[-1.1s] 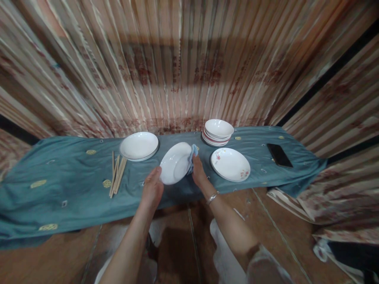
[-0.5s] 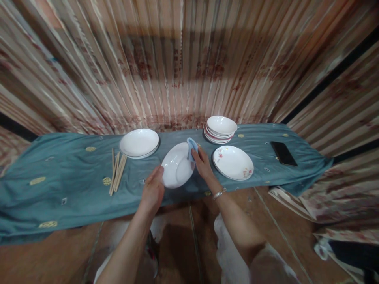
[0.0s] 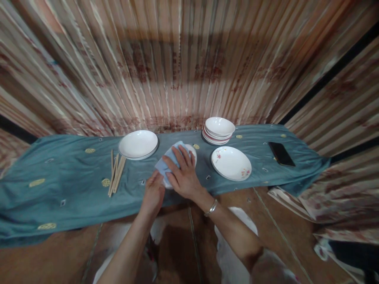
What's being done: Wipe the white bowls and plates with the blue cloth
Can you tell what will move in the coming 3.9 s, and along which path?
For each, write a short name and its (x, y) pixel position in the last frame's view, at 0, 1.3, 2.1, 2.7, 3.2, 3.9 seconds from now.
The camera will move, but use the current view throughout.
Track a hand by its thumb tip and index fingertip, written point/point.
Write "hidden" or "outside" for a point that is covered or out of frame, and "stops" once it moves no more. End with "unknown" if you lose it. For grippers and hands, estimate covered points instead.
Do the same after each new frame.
white plate: (179, 165) (167, 163) (175, 162) (170, 163) (170, 164) (175, 163)
blue cloth: (170, 161) (181, 166) (176, 166) (179, 164) (172, 177) (171, 169)
left hand: (168, 172)/(167, 170) (148, 164)/(155, 158) (161, 165)/(163, 165) (157, 164)/(159, 162) (156, 165)/(158, 163) (162, 166)/(163, 169)
right hand: (168, 172)/(163, 157) (180, 174)/(185, 160) (170, 178)/(175, 158) (174, 175)/(179, 158) (166, 196)/(171, 173) (169, 182)/(167, 162)

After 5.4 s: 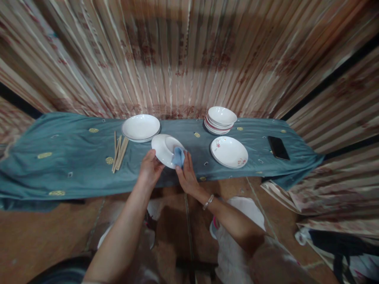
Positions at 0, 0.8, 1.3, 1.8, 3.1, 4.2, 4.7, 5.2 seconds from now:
white plate: (168, 151) (171, 152) (179, 148) (185, 153) (170, 151) (169, 149) (173, 147) (175, 146)
blue cloth: (178, 157) (168, 165) (172, 154) (185, 142) (185, 141) (170, 160) (173, 157) (178, 154)
left hand: (157, 148)/(156, 149) (159, 148)/(158, 147) (163, 147)/(170, 148) (189, 160)/(189, 150) (163, 152)/(159, 144) (166, 150)/(162, 142) (173, 150)/(170, 144) (178, 151)/(175, 144)
right hand: (176, 167)/(184, 152) (167, 181)/(162, 164) (170, 164)/(167, 148) (188, 149)/(185, 133) (188, 145)/(183, 141) (172, 170)/(170, 153) (178, 166)/(177, 148) (179, 167)/(181, 145)

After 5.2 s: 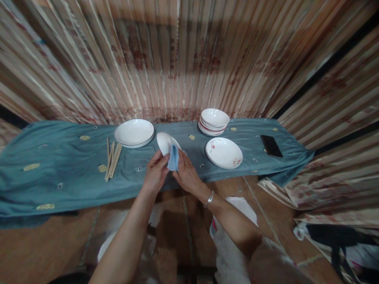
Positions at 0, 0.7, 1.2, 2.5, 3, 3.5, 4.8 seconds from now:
white plate: (169, 150) (174, 151) (173, 153) (176, 146) (177, 155) (173, 156) (174, 162)
blue cloth: (174, 159) (176, 155) (178, 144) (192, 152) (192, 162) (193, 171) (160, 170)
left hand: (172, 155)/(169, 149) (176, 160)/(175, 152) (175, 163)/(174, 154) (184, 159)/(181, 148) (158, 158)/(150, 148) (164, 166)/(164, 163) (160, 167)/(159, 162)
right hand: (175, 171)/(176, 149) (176, 167)/(178, 148) (175, 155)/(178, 140) (185, 162)/(183, 156) unknown

